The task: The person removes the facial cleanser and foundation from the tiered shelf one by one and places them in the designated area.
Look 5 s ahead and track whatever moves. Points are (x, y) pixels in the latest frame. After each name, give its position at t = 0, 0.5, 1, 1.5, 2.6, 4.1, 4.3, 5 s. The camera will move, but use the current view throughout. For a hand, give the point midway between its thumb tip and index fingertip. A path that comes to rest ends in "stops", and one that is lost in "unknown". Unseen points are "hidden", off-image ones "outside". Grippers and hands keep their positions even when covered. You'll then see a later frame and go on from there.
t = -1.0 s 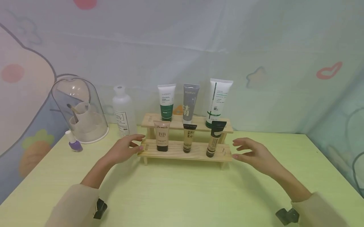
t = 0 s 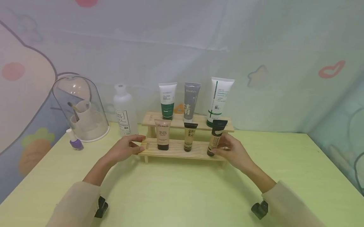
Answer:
black and tan concealer tube: (216, 137) (233, 130) (264, 131) (253, 142) (249, 143) stops
right hand: (210, 143) (226, 138) (256, 137) (247, 143) (248, 142) (194, 142) (191, 141) (187, 139)

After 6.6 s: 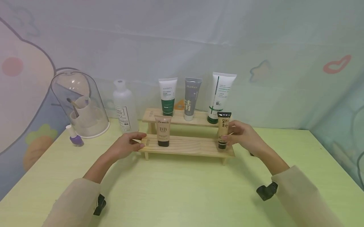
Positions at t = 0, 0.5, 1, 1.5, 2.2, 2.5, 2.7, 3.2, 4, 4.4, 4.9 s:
small gold tube with black cap: (224, 130) (249, 132) (267, 140) (266, 146) (261, 144) stops
right hand: (219, 133) (243, 134) (259, 139) (259, 143) (255, 140) (255, 139) (254, 139) (254, 139) (260, 138) (255, 135) (233, 132)

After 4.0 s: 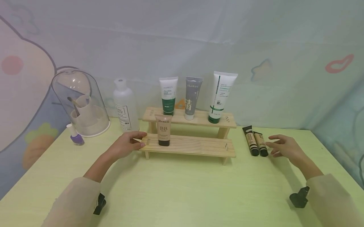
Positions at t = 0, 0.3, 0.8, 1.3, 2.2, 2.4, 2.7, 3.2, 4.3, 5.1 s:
beige BB cream tube: (164, 131) (164, 131) (164, 131) (164, 131) (164, 131) (164, 131) (164, 130) (164, 130) (182, 129) (219, 129)
right hand: (261, 138) (256, 134) (234, 132) (208, 134) (178, 133) (173, 132) (168, 131) (166, 132) (183, 129) (218, 127)

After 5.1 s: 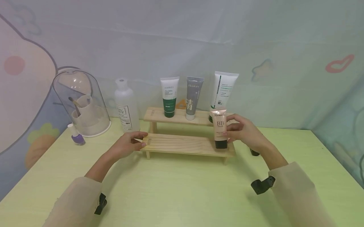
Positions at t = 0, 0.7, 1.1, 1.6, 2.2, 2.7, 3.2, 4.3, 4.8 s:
beige BB cream tube: (220, 129) (252, 131) (266, 136) (277, 142) (276, 148) (276, 145) (273, 144) stops
right hand: (219, 127) (249, 129) (263, 132) (272, 137) (272, 141) (270, 143) (267, 144) (266, 145) (270, 144)

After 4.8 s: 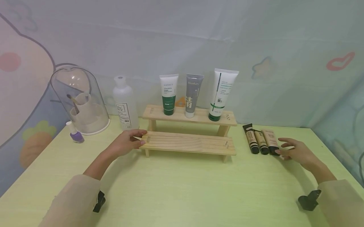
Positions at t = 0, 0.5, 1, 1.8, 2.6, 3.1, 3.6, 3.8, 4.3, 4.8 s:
right hand: (270, 143) (265, 134) (244, 127) (215, 128) (190, 122) (176, 113) (169, 107) (169, 105) stops

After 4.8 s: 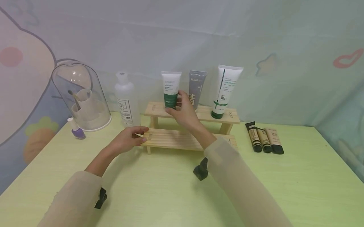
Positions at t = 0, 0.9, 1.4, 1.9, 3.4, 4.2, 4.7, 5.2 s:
white and green cleanser tube: (171, 91) (170, 96) (179, 109) (194, 127) (265, 165) (261, 168) (262, 171) (264, 172)
right hand: (171, 100) (171, 104) (179, 115) (196, 131) (261, 164) (258, 166) (259, 166) (261, 167)

